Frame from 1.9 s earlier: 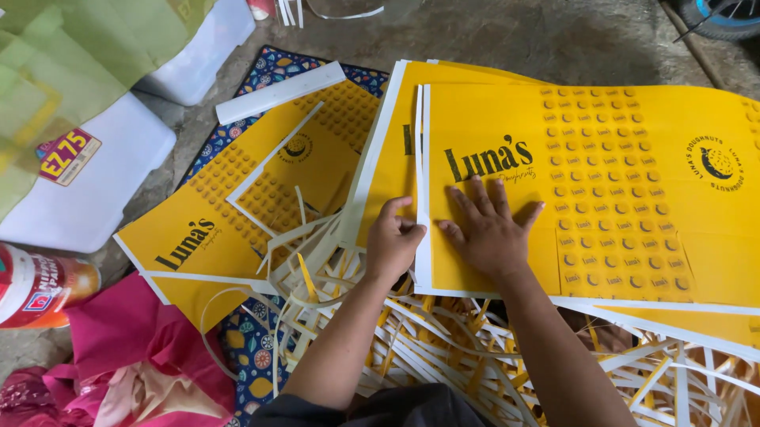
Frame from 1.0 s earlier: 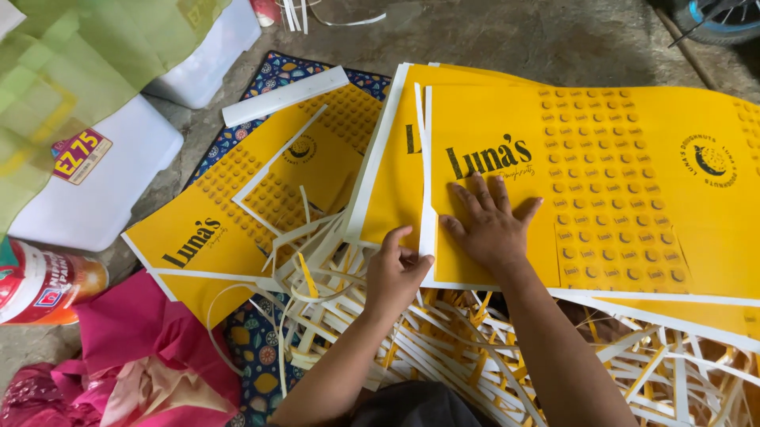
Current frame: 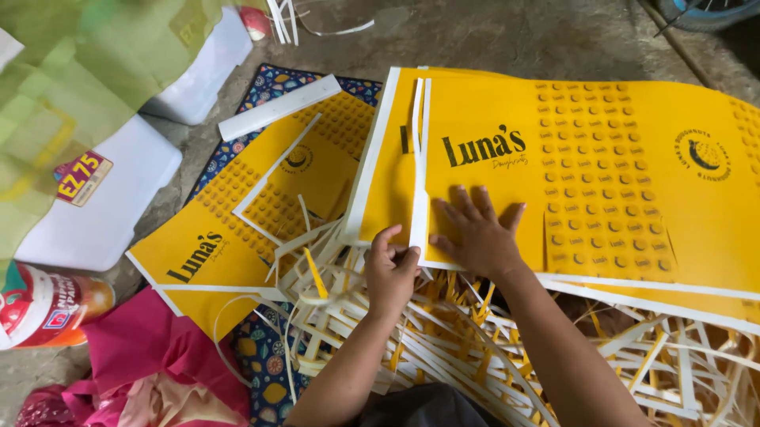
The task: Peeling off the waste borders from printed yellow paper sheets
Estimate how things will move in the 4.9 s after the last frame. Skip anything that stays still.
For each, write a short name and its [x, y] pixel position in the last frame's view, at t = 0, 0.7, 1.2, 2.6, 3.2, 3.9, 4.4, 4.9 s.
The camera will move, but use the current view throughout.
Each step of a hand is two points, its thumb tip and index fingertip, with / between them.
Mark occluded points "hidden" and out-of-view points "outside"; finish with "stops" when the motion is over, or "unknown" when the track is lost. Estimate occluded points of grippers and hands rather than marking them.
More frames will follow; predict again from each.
white paper border strip: [419, 223] [416, 223] [417, 221] [423, 232] [422, 235] [421, 237] stops
left hand: [415, 251]/[400, 229] [415, 251]/[401, 225] [415, 251]/[400, 228] [422, 267]/[417, 249] stops
right hand: [432, 238]/[437, 201] [425, 254]/[436, 199] [426, 253]/[435, 197] [448, 244]/[450, 223] [436, 256]/[444, 215] [436, 262]/[447, 217] stops

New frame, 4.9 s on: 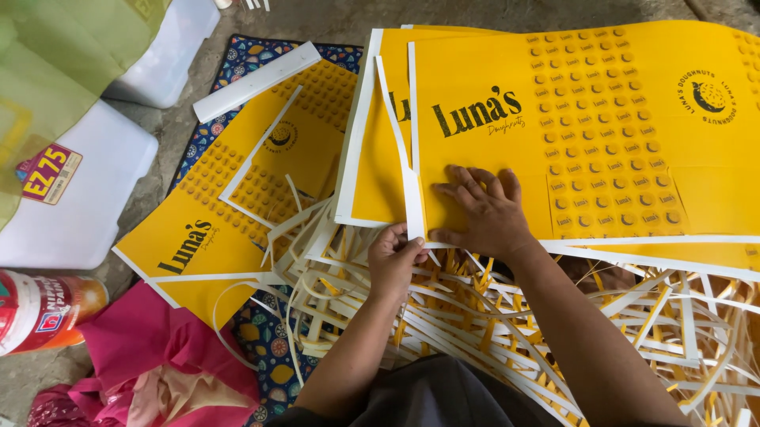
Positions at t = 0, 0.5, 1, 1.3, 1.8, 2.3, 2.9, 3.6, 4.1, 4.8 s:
yellow printed Luna's sheet: [645, 133] [645, 132] [642, 133] [643, 136] [625, 144] [628, 142] [621, 175] [573, 192] [577, 190] [508, 184]
white paper border strip: [414, 213] [413, 217] [409, 225] [412, 246] [546, 246] [558, 245] [568, 283] [572, 314] [563, 334] [588, 345]
left hand: [420, 240]/[412, 227] [420, 245]/[412, 230] [418, 249]/[408, 236] [420, 259]/[408, 243] [439, 237]/[427, 211] [522, 175]/[526, 148] [512, 203]/[513, 171] [615, 213]/[607, 166] [610, 208]/[599, 161] [506, 205]/[517, 160]
right hand: [431, 235]/[443, 189] [429, 231]/[442, 187] [429, 229]/[438, 186] [439, 210]/[445, 181] [554, 265]/[535, 274] [550, 240]/[540, 255] [559, 315]/[537, 327] [564, 312]/[552, 320] [565, 325]/[551, 346] [587, 348]/[562, 343]

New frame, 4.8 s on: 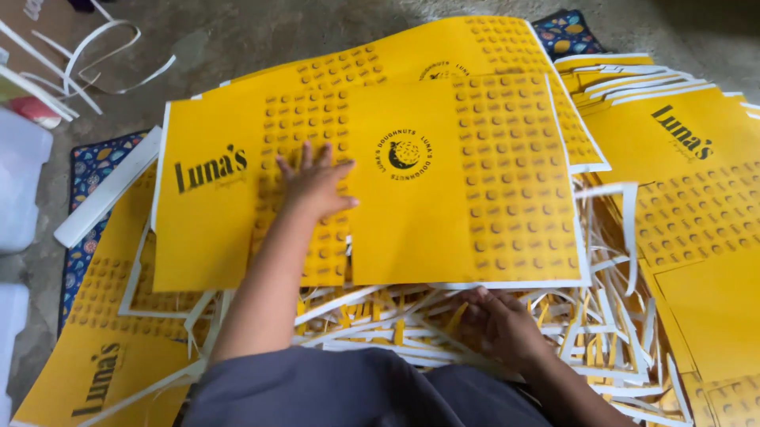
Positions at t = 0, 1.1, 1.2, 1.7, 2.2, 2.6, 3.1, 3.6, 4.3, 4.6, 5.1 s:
yellow printed Luna's sheet: [356, 184] [351, 184] [350, 182] [339, 174] [314, 169] [312, 168] [316, 156] [330, 147] [338, 146] [347, 138] [350, 137]
white paper border strip: [481, 286] [488, 299] [492, 286] [517, 290] [498, 294] [497, 295] [502, 323] [464, 293] [481, 296] [479, 282] [484, 294]
left hand: [358, 202]/[354, 161] [489, 178]/[471, 138] [490, 176]/[471, 136] [473, 182]/[458, 141] [446, 162]/[427, 143] [446, 156]/[423, 125] [446, 176]/[434, 133] [447, 195]/[439, 154] [442, 210]/[444, 169] [443, 212]/[445, 172] [441, 219]/[449, 178]
right hand: [481, 289]/[463, 294] [470, 299]/[469, 331] [487, 300]/[465, 304] [598, 280]/[541, 295] [519, 288]/[500, 288] [496, 291]/[496, 305] [503, 323]/[504, 342] [485, 239]/[482, 250] [514, 240]/[503, 248] [551, 192]/[543, 202] [575, 225]/[565, 234]

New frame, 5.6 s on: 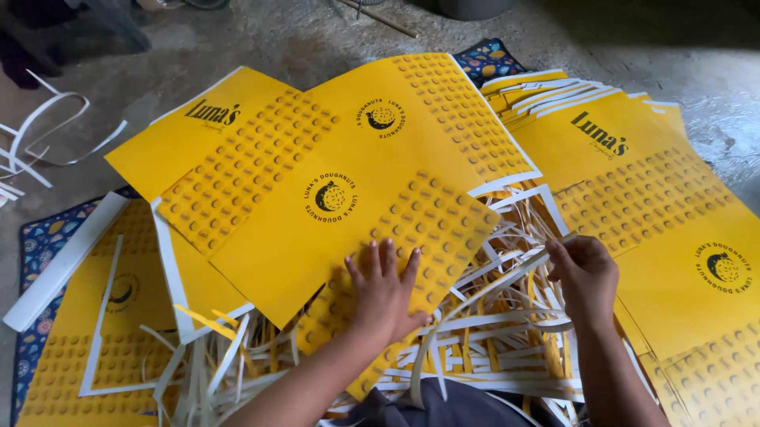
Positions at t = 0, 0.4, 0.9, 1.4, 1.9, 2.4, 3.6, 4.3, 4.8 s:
yellow printed Luna's sheet: [297, 199] [290, 195] [355, 111] [600, 151] [677, 198] [694, 235] [678, 224] stops
white paper border strip: [445, 318] [442, 314] [544, 378] hidden hidden hidden hidden hidden hidden
left hand: [427, 318]/[417, 252] [426, 323]/[424, 263] [455, 171]/[478, 123] outside [711, 322]/[724, 294] [644, 295]/[657, 270] [457, 198]/[434, 167] [421, 236]/[399, 187] [307, 289]/[280, 245]
right hand: [552, 243]/[562, 249] [516, 267]/[527, 269] [510, 276]/[517, 244] [692, 322]/[725, 282] [738, 357]/outside [734, 404]/outside [629, 274]/[662, 262] [622, 277]/[661, 265] [612, 215]/[627, 195]

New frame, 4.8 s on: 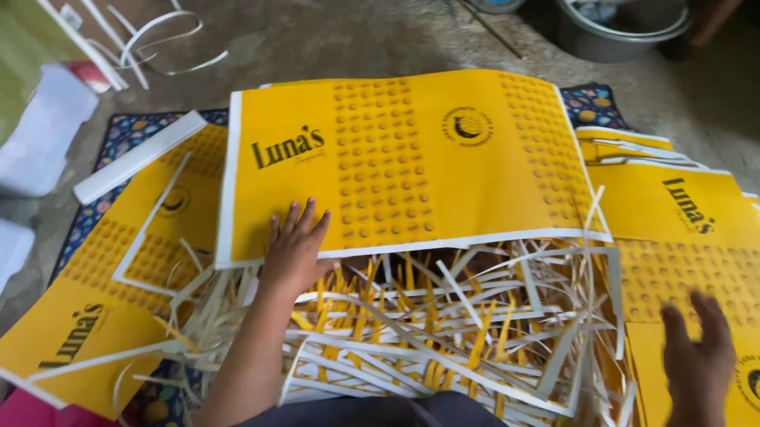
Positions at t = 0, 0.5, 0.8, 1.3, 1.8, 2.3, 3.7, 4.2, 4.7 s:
white paper border strip: [227, 196] [187, 194] [178, 177] [143, 221] [233, 215] [237, 210] [267, 213] stops
left hand: [336, 265]/[328, 214] [289, 259]/[316, 231] [291, 245]/[308, 231] [273, 261]/[275, 231] [254, 301]/[238, 267] [255, 217]/[235, 188] [245, 114]/[238, 104] [241, 128]/[224, 116] [243, 129]/[228, 114]
right hand: [669, 309]/[694, 296] [447, 254]/[427, 226] [464, 242]/[437, 227] [486, 192]/[473, 190] [446, 201]/[439, 181] [303, 225]/[303, 181] stops

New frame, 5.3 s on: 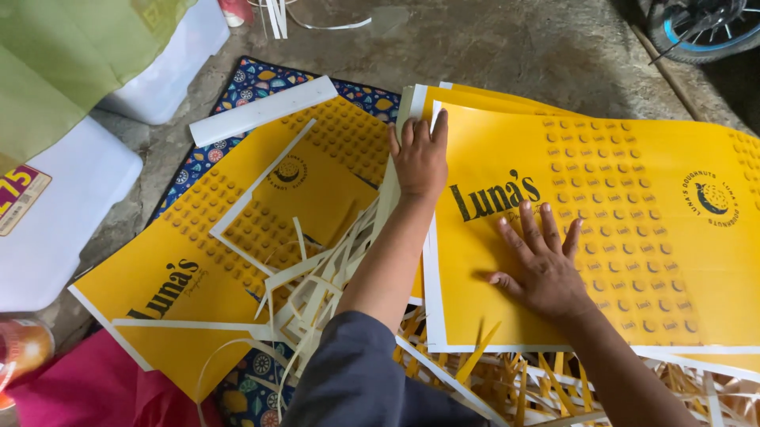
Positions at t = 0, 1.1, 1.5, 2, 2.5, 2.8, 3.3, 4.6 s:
yellow printed Luna's sheet: [641, 231] [628, 221] [628, 221] [629, 228] [646, 228] [648, 227] [651, 227] [654, 235]
white paper border strip: [431, 249] [442, 271] [432, 258] [430, 266] [437, 271] [437, 271] [436, 273] [447, 296]
left hand: [431, 130]/[442, 114] [413, 182]/[419, 148] [400, 157]/[399, 159] [382, 163]/[387, 164] [440, 221]/[414, 198] [429, 246]/[410, 217] [434, 255]/[412, 227] [435, 324]/[427, 323]
right hand: [486, 279]/[498, 219] [448, 207]/[455, 168] [432, 218]/[441, 175] [430, 217]/[440, 176] [532, 175]/[516, 157] [491, 264]/[493, 221] [491, 262]/[495, 217] [491, 247]/[496, 211]

